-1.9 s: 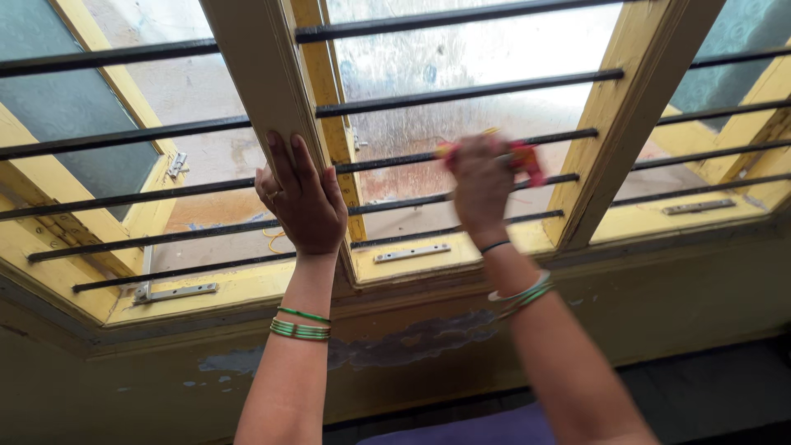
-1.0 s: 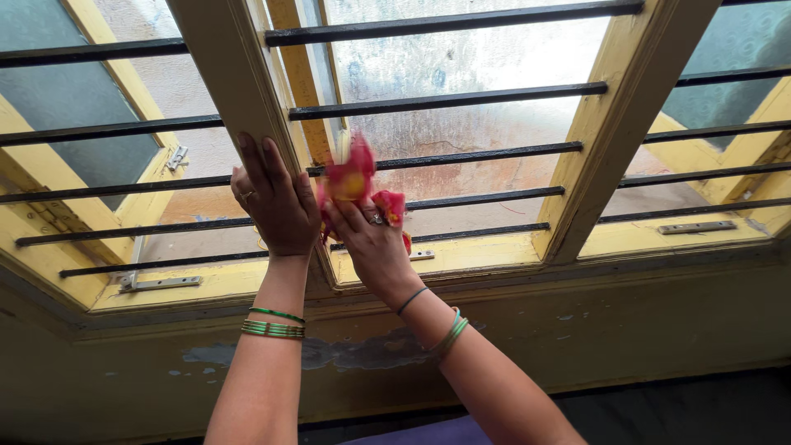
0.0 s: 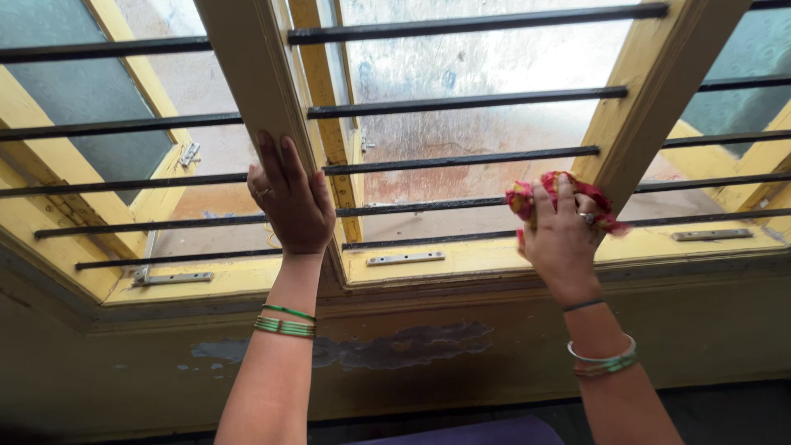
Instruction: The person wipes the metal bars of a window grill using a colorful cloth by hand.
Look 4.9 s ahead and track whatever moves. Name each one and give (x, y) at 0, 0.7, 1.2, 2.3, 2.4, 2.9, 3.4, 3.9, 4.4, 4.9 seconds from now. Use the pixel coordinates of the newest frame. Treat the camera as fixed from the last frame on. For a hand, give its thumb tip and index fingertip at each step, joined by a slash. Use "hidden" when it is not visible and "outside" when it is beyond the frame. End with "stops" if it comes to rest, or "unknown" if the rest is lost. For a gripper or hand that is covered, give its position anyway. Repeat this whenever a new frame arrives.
pink and yellow cloth: (562, 201) (411, 223) (556, 204) (531, 205) (565, 203) (539, 199) (374, 209) (556, 199) (389, 210) (514, 205)
left hand: (317, 173)/(283, 139) (318, 177)/(287, 145) (316, 185)/(290, 150) (315, 186)/(289, 151) (314, 186)/(289, 151) (317, 186)/(292, 150) (320, 184)/(295, 150) (317, 185)/(292, 150) (330, 185)/(297, 152) (326, 186)/(294, 152)
right hand: (532, 224)/(541, 184) (399, 232)/(396, 203) (559, 206)/(571, 180) (488, 211)/(495, 191) (538, 209)/(540, 183) (506, 208)/(524, 180) (361, 234)/(346, 195) (528, 209)/(542, 180) (382, 220)/(366, 196) (493, 209)/(495, 181)

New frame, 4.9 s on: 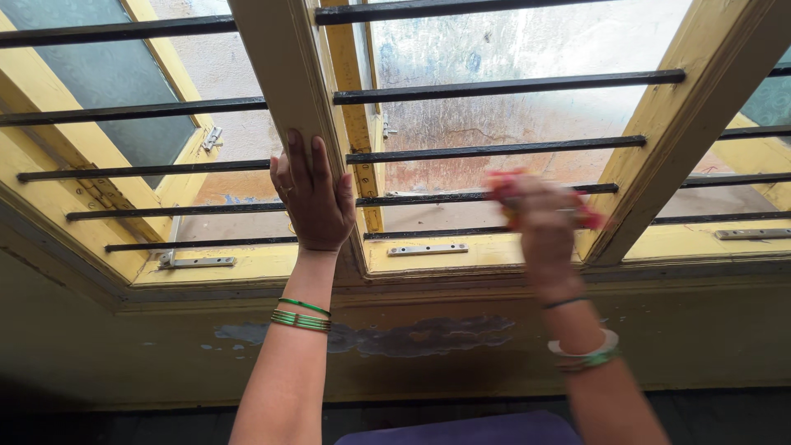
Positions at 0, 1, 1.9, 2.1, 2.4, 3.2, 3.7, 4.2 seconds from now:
pink and yellow cloth: (539, 199) (404, 203) (445, 198) (403, 202) (447, 204) (423, 203) (500, 209) (523, 199)
right hand: (517, 203)/(520, 174) (410, 231)/(395, 190) (435, 226)/(425, 182) (379, 223)/(369, 183) (438, 220)/(428, 183) (411, 225)/(398, 183) (483, 224)/(495, 183) (511, 218)/(511, 172)

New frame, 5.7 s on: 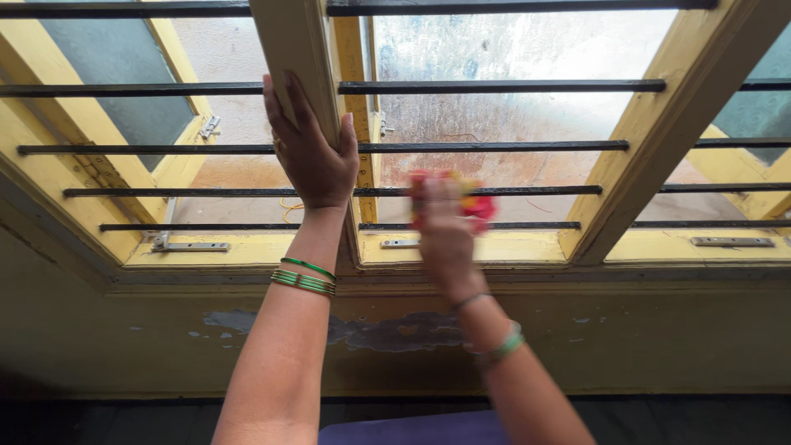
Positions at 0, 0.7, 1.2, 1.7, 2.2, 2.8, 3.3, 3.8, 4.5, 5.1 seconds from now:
pink and yellow cloth: (450, 199) (497, 199) (528, 196) (392, 199) (569, 202) (473, 195) (399, 199) (591, 200) (400, 200) (454, 204)
right hand: (432, 219)/(432, 175) (470, 204)/(486, 182) (495, 204)/(511, 182) (372, 210)/(368, 179) (541, 217)/(565, 180) (464, 227)/(465, 178) (407, 223)/(388, 184) (571, 220)/(593, 180) (375, 211)/(374, 187) (438, 216)/(449, 192)

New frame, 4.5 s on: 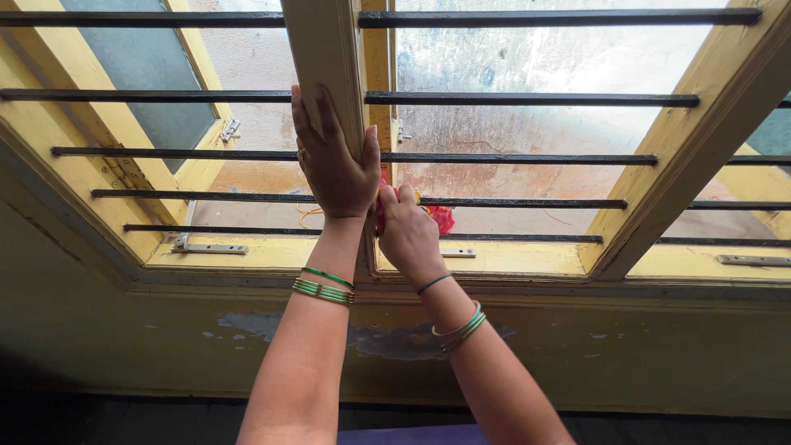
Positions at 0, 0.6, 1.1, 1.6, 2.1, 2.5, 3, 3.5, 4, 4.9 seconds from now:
pink and yellow cloth: (412, 209) (465, 213) (578, 212) (413, 211) (403, 213) (573, 216) (540, 210) (413, 212) (589, 216) (415, 213)
right hand: (387, 219)/(386, 195) (449, 225)/(461, 202) (565, 218)/(587, 195) (388, 217)/(393, 199) (392, 224)/(399, 195) (562, 214)/(576, 201) (508, 220)/(522, 196) (406, 230)/(406, 194) (582, 228)/(597, 199) (400, 229)/(392, 189)

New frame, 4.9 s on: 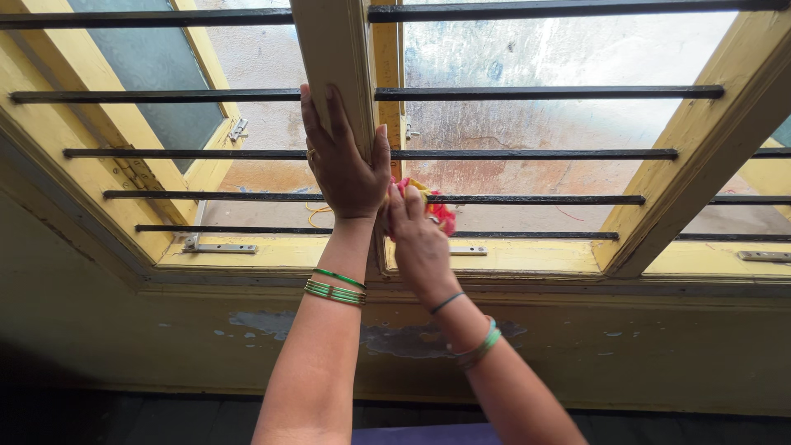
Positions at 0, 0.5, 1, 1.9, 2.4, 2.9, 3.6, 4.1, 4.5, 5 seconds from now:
pink and yellow cloth: (420, 206) (572, 211) (557, 206) (603, 205) (616, 207) (612, 207) (602, 205) (427, 201) (686, 161) (690, 186)
right hand: (405, 223)/(397, 182) (550, 227)/(570, 185) (533, 224)/(550, 182) (582, 222)/(607, 177) (608, 229)/(631, 182) (610, 217)/(628, 173) (574, 228)/(602, 181) (441, 225)/(427, 183) (673, 177)/(715, 148) (644, 203)/(687, 164)

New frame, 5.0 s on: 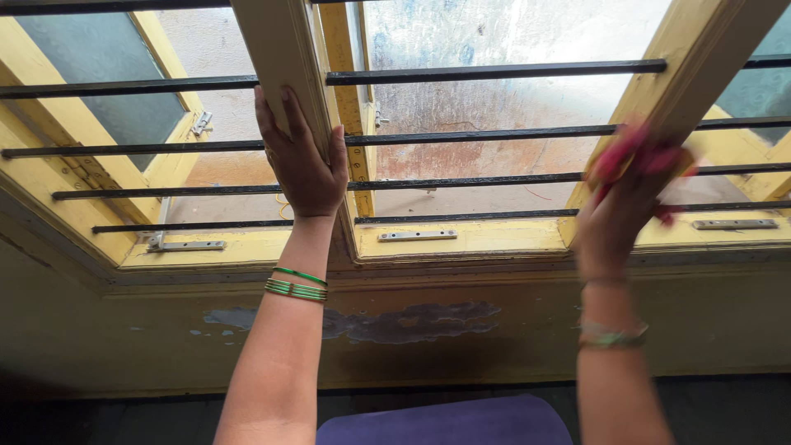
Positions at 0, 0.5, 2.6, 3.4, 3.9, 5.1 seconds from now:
pink and yellow cloth: (640, 164) (712, 52) (722, 44) (624, 196) (583, 258) (685, 66)
left hand: (336, 125)/(285, 92) (332, 129)/(281, 93) (443, 142)/(441, 128) (442, 141)/(440, 129) (443, 145)/(441, 134) (438, 145)/(436, 135)
right hand: (600, 183)/(636, 143) (666, 87)/(722, 37) (671, 33)/(746, 5) unknown

